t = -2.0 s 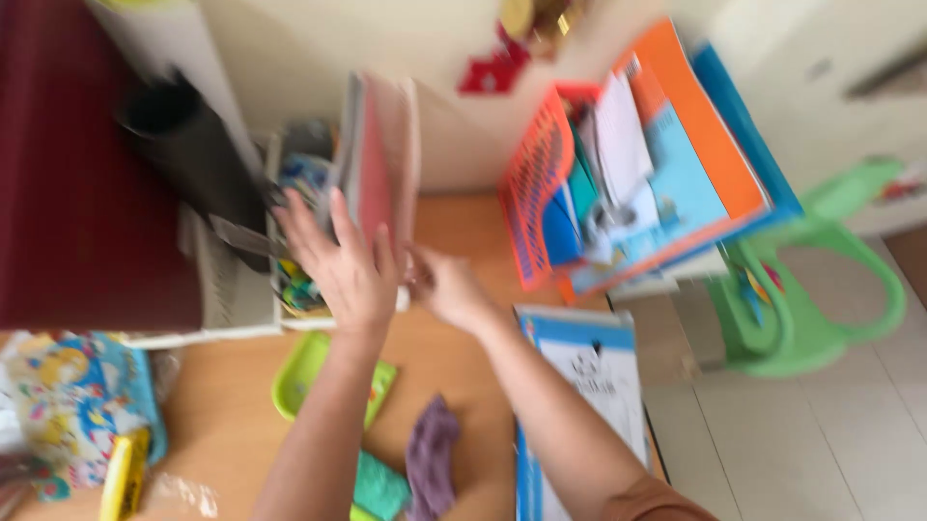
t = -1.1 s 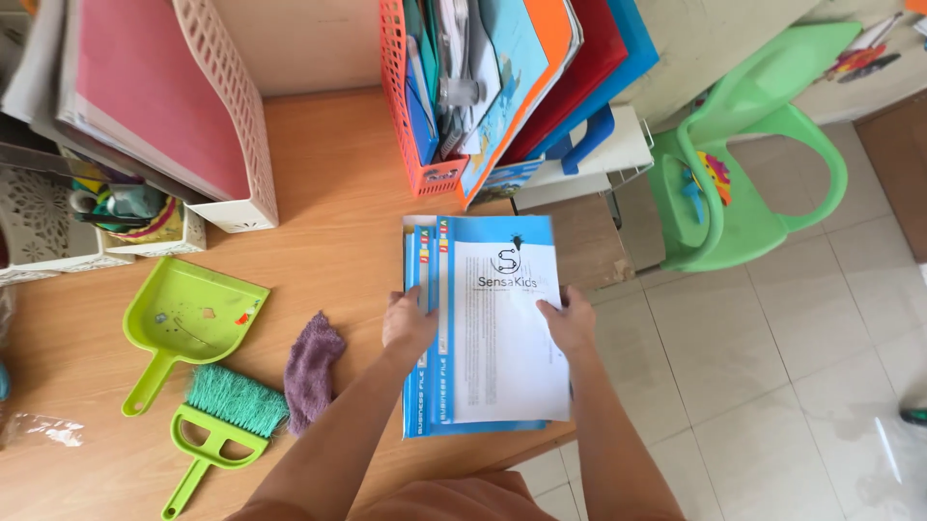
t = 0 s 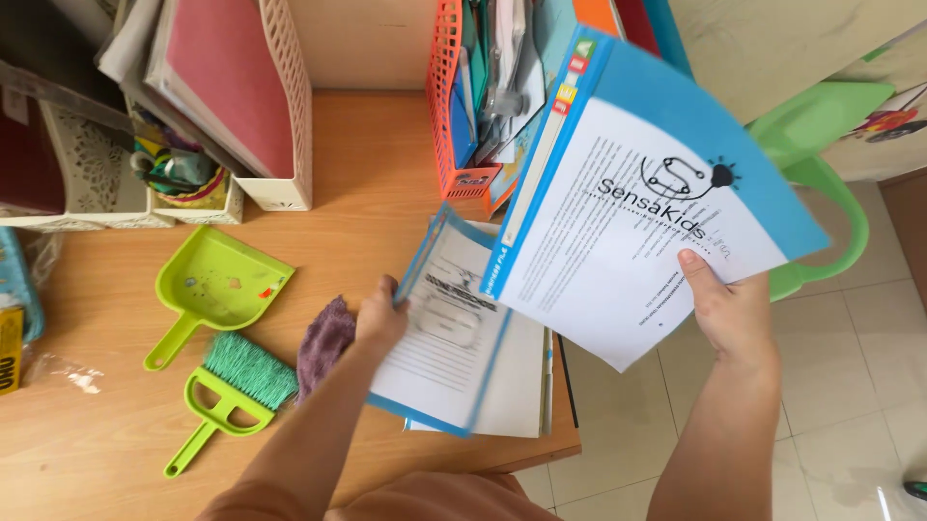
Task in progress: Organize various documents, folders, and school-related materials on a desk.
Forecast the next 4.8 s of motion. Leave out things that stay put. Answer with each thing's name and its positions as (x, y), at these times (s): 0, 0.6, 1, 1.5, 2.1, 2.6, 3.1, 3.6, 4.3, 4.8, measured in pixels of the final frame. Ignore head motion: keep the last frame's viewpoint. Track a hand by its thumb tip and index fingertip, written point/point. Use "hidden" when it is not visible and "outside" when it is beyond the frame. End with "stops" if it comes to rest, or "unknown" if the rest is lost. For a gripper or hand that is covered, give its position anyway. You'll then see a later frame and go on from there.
blue SensaKids folder: (637, 210) (484, 247) (441, 258) (436, 249) (501, 49) outside (374, 10) (384, 289) (383, 294) (321, 277)
blue Dzone Preschool folder: (449, 326) (347, 246) (299, 278) hidden hidden hidden hidden hidden (501, 292) (390, 308)
left hand: (408, 306)/(390, 288) (365, 247)/(370, 219) (361, 250)/(346, 208) (340, 193)/(360, 208) (263, 141)/(243, 117) (267, 170)/(240, 127) (241, 152)/(177, 77) (374, 274)/(322, 232) (343, 272)/(346, 256) (300, 259)/(302, 239)
right hand: (685, 251)/(698, 223) (545, 253)/(534, 218) (497, 234)/(497, 207) (492, 268)/(484, 269) (513, 165)/(503, 171) (233, 80)/(254, 50) (400, 129)/(414, 102) (417, 276)/(415, 264) (523, 283)/(518, 259) (430, 279)/(425, 273)

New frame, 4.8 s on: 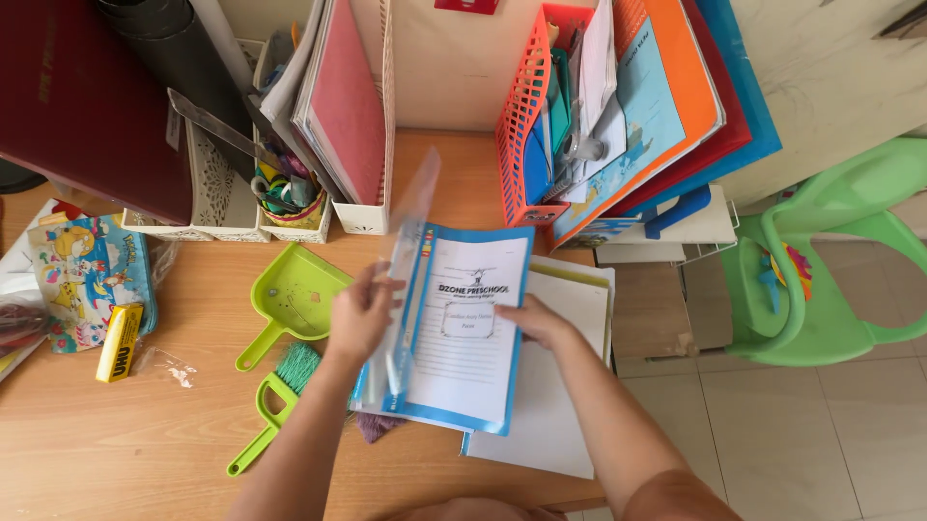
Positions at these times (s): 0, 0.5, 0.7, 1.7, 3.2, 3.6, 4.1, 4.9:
blue SensaKids folder: (403, 297) (439, 321) (446, 302) (425, 265) (329, 56) (307, 75) stops
blue Dzone Preschool folder: (463, 330) (444, 330) (451, 317) (452, 271) hidden hidden hidden hidden
white paper pack in clear plastic: (547, 376) (547, 376) (547, 376) (547, 376) (547, 376) (534, 366) (569, 356) (488, 69)
left hand: (387, 279)/(386, 262) (403, 308)/(369, 285) (416, 309)/(405, 294) (394, 269)/(393, 245) (359, 222)/(354, 200) (459, 324)/(455, 311) (484, 329)/(475, 298) (326, 157)/(317, 136)
right hand: (493, 305)/(487, 300) (472, 312)/(473, 311) (497, 297)/(483, 307) (495, 310)/(496, 279) (356, 194)/(376, 170) (573, 310)/(608, 294) (605, 338)/(619, 324) (513, 137)/(510, 120)

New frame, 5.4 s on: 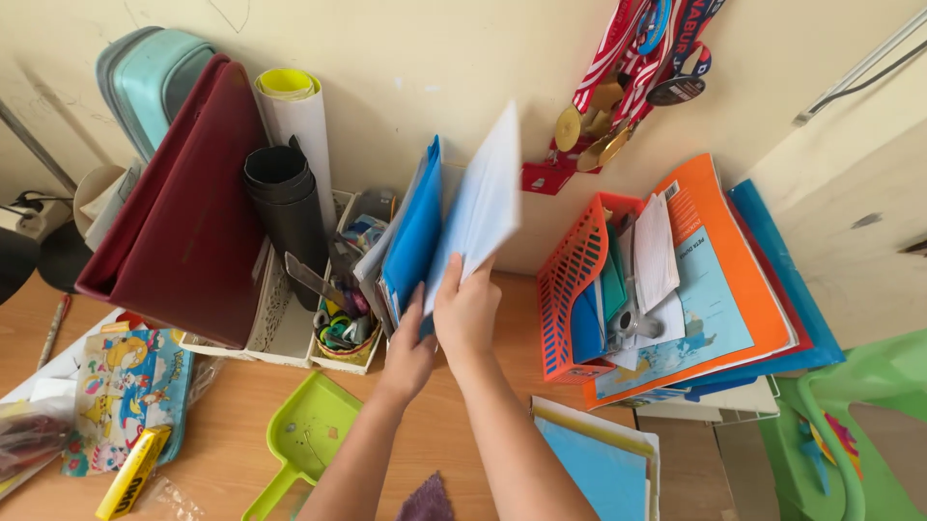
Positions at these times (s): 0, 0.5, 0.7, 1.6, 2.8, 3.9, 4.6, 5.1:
blue SensaKids folder: (414, 232) (414, 232) (414, 232) (414, 232) (414, 232) (416, 208) (413, 214) (411, 227)
white paper pack in clear plastic: (481, 210) (435, 196) (452, 199) (434, 260) (434, 260) (435, 209) (444, 211) hidden
light blue paper pack in clear plastic: (597, 475) (597, 475) (597, 475) outside (511, 493) (462, 215) (441, 204) (446, 254)
left hand: (435, 329)/(417, 281) (446, 317)/(441, 307) (446, 326)/(438, 313) (504, 459)/(498, 423) (450, 474)/(445, 432) (417, 282)/(414, 258) (428, 289)/(425, 253) (446, 322)/(433, 283)
right hand: (457, 257)/(479, 239) (421, 270)/(445, 226) (429, 276)/(453, 231) (614, 487)/(653, 495) (547, 443)/(560, 435) (481, 274)/(485, 270) (452, 272)/(469, 249) (461, 345)/(474, 310)

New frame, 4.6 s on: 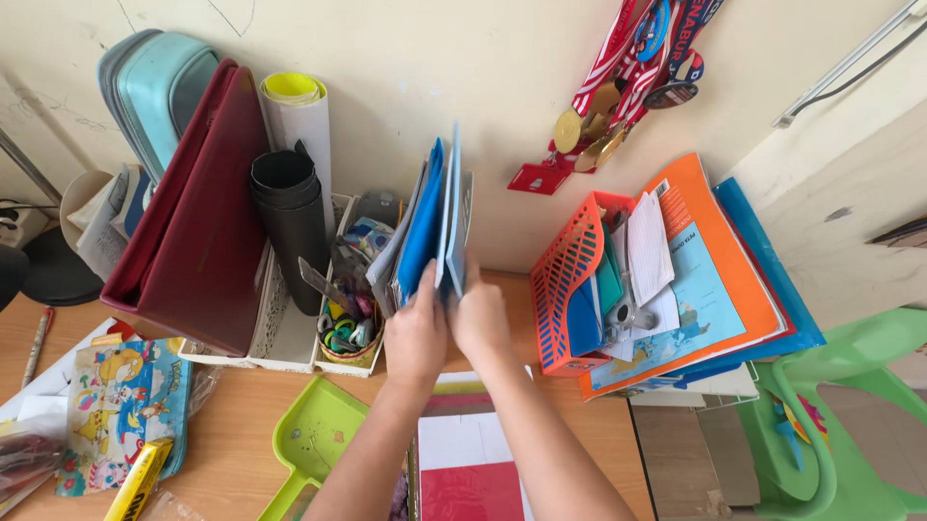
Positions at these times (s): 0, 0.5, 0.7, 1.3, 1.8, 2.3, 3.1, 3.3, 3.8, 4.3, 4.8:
light blue paper pack in clear plastic: (458, 217) (439, 246) stops
red and white paper pack in clear plastic: (468, 466) (468, 466) (495, 498) (516, 492) (550, 437) (545, 445) (332, 335) (317, 278) (307, 194) (318, 234) (319, 226)
maroon binder: (200, 217) (200, 217) (200, 217) (200, 217) (200, 217) (200, 217) (236, 221) (254, 217) (273, 213) (272, 215) (207, 203)
left hand: (435, 297)/(431, 261) (454, 329)/(440, 291) (442, 425)/(433, 388) (462, 486)/(457, 444) (478, 422)/(481, 412) (481, 433)/(473, 408) (265, 310)/(273, 283) (281, 291)/(282, 268) (307, 292)/(307, 273) (309, 309)/(320, 298) (291, 319)/(280, 270)
right hand: (457, 279)/(471, 254) (465, 348)/(474, 312) (521, 444)/(544, 428) (550, 472)/(559, 467) (599, 449)/(589, 420) (572, 472)/(575, 457) (385, 404)/(383, 398) (351, 343)/(357, 361) (300, 281)/(318, 276) (286, 290)/(303, 291) (407, 289)/(440, 272)

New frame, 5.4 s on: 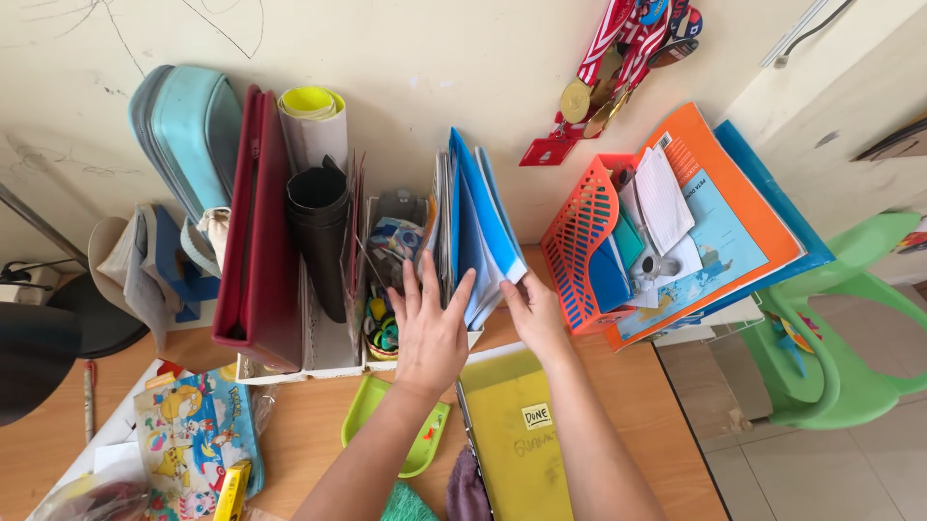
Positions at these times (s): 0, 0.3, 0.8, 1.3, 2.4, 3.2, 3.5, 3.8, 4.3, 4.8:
blue SensaKids folder: (478, 217) (465, 197) (466, 242) stops
white paper pack in clear plastic: hidden hidden (518, 214) (593, 189) (355, 235) (357, 256) stops
light blue paper pack in clear plastic: (497, 217) (493, 226) (494, 237) hidden (367, 187) (357, 224) stops
red and white paper pack in clear plastic: (355, 246) (355, 246) (350, 239) (364, 271) hidden (370, 249) stops
yellow plastic folders with DONE label: (524, 434) (524, 434) (524, 434) (524, 434) (524, 434) (524, 434) (524, 434) (538, 437) (539, 440) (558, 427)
blue and grey plastic folder: hidden hidden hidden hidden hidden hidden (463, 421) (466, 405) stops
left hand: (455, 317)/(473, 271) (477, 306)/(507, 262) (417, 310)/(370, 276) (404, 320)/(364, 283) (377, 323)/(354, 289) (368, 339)/(341, 313) (417, 421)/(416, 406) (492, 456)/(488, 432) (489, 454)/(470, 419) (517, 449)/(498, 413)
right hand: (503, 281)/(505, 262) (503, 284)/(510, 255) (526, 268)/(529, 294) (744, 292)/(740, 261) (366, 249)/(366, 194) (393, 261)/(392, 230) (581, 360)/(586, 346) (568, 418)/(586, 402) (568, 417)/(581, 398) (609, 403)/(610, 392)

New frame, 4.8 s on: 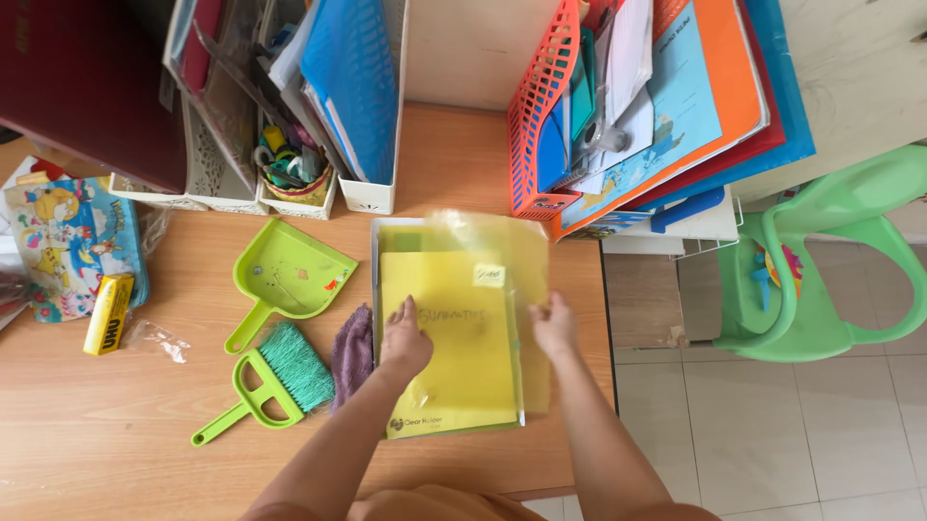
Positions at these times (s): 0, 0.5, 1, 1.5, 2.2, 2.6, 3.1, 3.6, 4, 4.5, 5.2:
yellow plastic folders with DONE label: (466, 321) (472, 327) (466, 333) (469, 331) (455, 274) (439, 288) (370, 296) (404, 285) (525, 24) outside outside
blue and grey plastic folder: (377, 282) (379, 275) (438, 322) stops
white perforated file holder: (377, 137) (377, 137) (377, 137) (377, 137) (377, 137) (377, 137) (377, 137) (377, 137) (377, 137) (319, 119) (407, 147)
left hand: (419, 334)/(408, 297) (396, 309)/(381, 301) (406, 306)/(396, 294) (421, 303)/(423, 281) (348, 225)/(355, 217) (331, 290)/(349, 268) (300, 294)/(321, 283) (326, 268)/(343, 243) (288, 154)/(236, 100) (397, 191)/(386, 137) (394, 195)/(409, 148)
right hand: (532, 309)/(538, 300) (546, 321)/(544, 306) (526, 326)/(525, 315) (527, 322)/(530, 301) (516, 303)/(506, 293) (511, 308)/(512, 273) (442, 307)/(441, 277) (476, 322)/(473, 315) (515, 165)/(522, 151) (507, 29)/(523, 8) (616, 122)/(625, 110)

